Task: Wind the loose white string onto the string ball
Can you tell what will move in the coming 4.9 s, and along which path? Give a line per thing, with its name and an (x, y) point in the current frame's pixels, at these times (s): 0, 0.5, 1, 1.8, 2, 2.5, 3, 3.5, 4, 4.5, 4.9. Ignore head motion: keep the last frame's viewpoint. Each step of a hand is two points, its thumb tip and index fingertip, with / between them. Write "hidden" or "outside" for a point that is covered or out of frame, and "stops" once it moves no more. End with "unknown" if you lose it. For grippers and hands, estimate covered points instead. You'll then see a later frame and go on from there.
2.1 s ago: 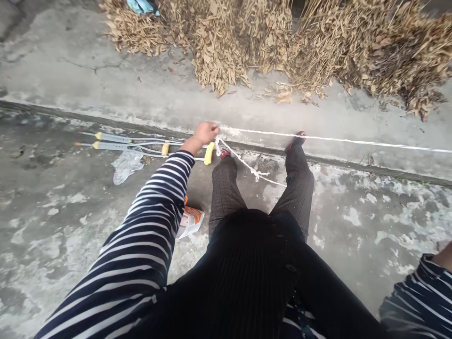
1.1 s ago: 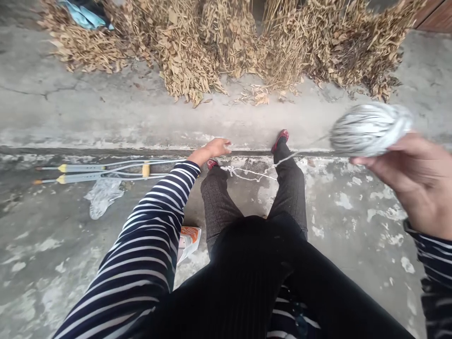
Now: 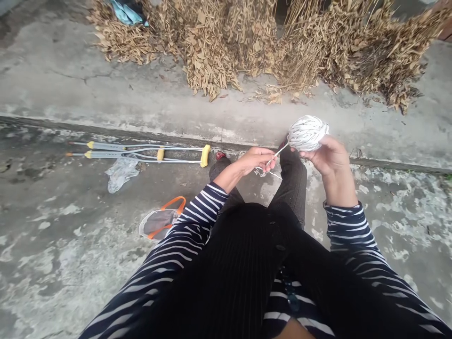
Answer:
white string ball: (307, 133) (285, 132) (295, 137) (305, 126) (302, 118) (287, 113) (293, 120) (287, 145) (289, 130) (285, 119) (303, 107)
loose white string: (270, 162) (268, 169) (262, 157) (270, 180) (258, 157) (267, 167) (258, 168) (246, 163) (250, 166) (261, 164) (255, 167)
left hand: (278, 158)/(276, 162) (283, 149)/(283, 143) (272, 142)/(269, 152) (272, 179)/(269, 189) (262, 156)/(263, 149) (281, 140)/(281, 147) (264, 164)/(259, 173) (254, 149)/(247, 156) (267, 134)/(263, 146) (274, 149)/(271, 158) (262, 154)/(258, 163)
right hand: (311, 142)/(307, 117) (287, 141)/(288, 120) (303, 142)/(288, 129) (295, 139)/(310, 114) (290, 136)/(302, 106) (281, 123)/(290, 101) (284, 135)/(292, 111) (287, 155)/(279, 137) (296, 139)/(284, 119) (276, 130)/(289, 109) (301, 110)/(303, 101)

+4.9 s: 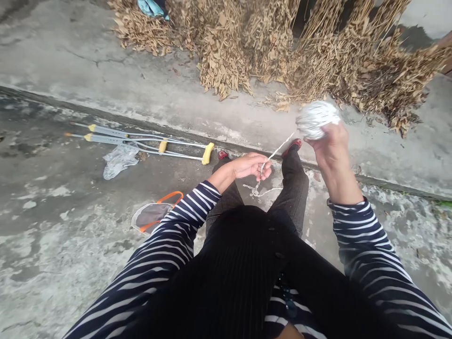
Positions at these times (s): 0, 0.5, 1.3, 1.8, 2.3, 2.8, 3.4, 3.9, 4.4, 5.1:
white string ball: (317, 120) (309, 124) (337, 111) (289, 150) (293, 182) (342, 167) hidden hidden (353, 156) (303, 184)
loose white string: (262, 171) (269, 180) (269, 168) (260, 168) (263, 167) (260, 162) (240, 149) (233, 128) (269, 173) (272, 151)
left hand: (271, 160)/(265, 168) (279, 136)/(281, 121) (284, 162)/(278, 168) (272, 157)/(264, 163) (274, 160)/(267, 165) (262, 164)/(257, 167) (236, 142)/(238, 145) (232, 117)/(235, 116) (275, 150)/(278, 146) (281, 134)/(284, 137)
right hand: (316, 123)/(317, 114) (308, 130)/(315, 118) (335, 112)/(344, 108) (285, 158)/(291, 141) (301, 187)/(286, 163) (348, 176)/(344, 143) unknown

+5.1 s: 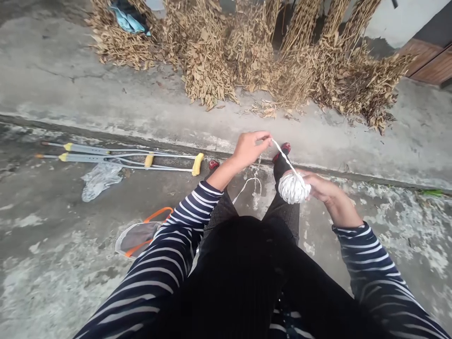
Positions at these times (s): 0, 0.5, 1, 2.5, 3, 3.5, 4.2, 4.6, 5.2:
white string ball: (294, 188) (326, 150) (304, 156) hidden hidden hidden (313, 185) (303, 190) (294, 193)
loose white string: (261, 158) (260, 188) hidden (246, 166) (235, 166) (251, 174) (283, 189) (275, 185) (271, 182)
left hand: (269, 141)/(271, 144) (253, 190)/(253, 197) (294, 163)/(298, 158) (248, 162)/(247, 167) (240, 164)/(238, 167) (269, 152)/(272, 143) (289, 179)/(291, 177) (284, 178)/(279, 181) (276, 178)/(274, 184)
right hand: (297, 183)/(283, 178) (328, 152)/(336, 144) (310, 160)/(308, 146) unknown

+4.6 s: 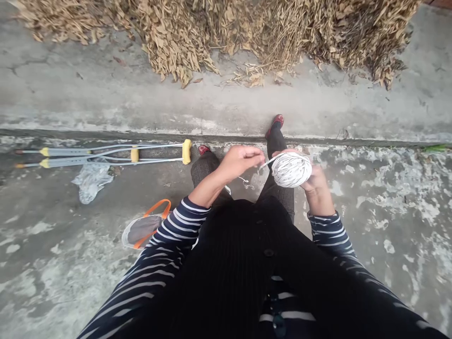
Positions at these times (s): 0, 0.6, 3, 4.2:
white string ball: (292, 169) (282, 174) hidden (322, 129)
loose white string: (260, 168) (256, 165) (238, 162) (247, 171)
left hand: (268, 159)/(265, 163) (261, 160)/(260, 167) (249, 145)/(245, 154) (260, 146)/(263, 137)

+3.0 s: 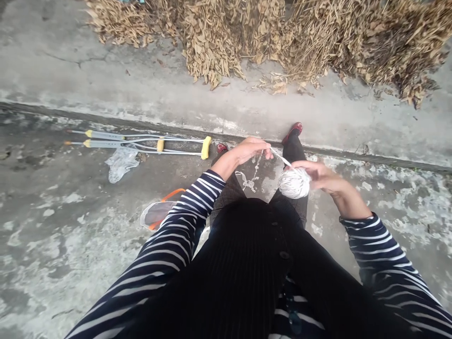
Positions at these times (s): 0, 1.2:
loose white string: (260, 160) (272, 167)
left hand: (273, 145)/(267, 154) (282, 148)/(285, 140)

